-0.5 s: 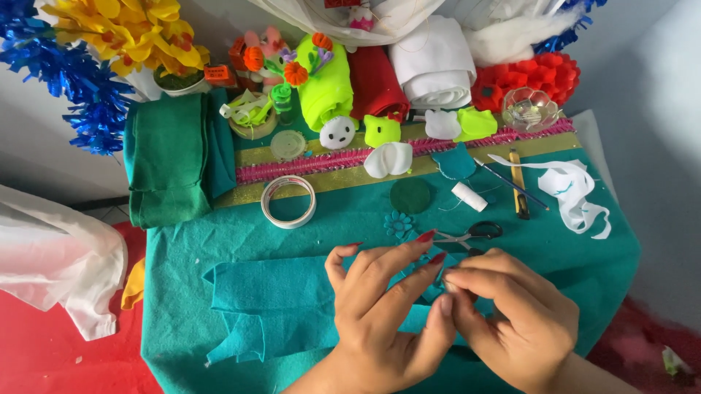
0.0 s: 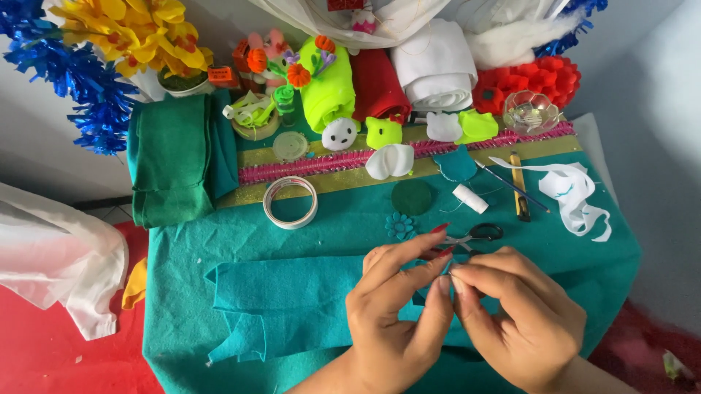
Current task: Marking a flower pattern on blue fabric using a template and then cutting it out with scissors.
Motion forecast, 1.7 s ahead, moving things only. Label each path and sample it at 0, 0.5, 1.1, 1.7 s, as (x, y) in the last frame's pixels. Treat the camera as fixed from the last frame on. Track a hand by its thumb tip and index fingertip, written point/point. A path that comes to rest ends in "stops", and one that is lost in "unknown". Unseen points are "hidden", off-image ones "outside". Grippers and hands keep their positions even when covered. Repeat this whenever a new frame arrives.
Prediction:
small teal felt piece: (449, 270) (445, 271) (450, 270) (426, 253)
left hand: (443, 278)/(452, 263) (437, 275)/(450, 261) (440, 272)/(453, 266) (418, 258)/(427, 251)
right hand: (463, 280)/(459, 271) (458, 277)/(457, 271) (470, 276)/(466, 272) (549, 211)/(571, 238)

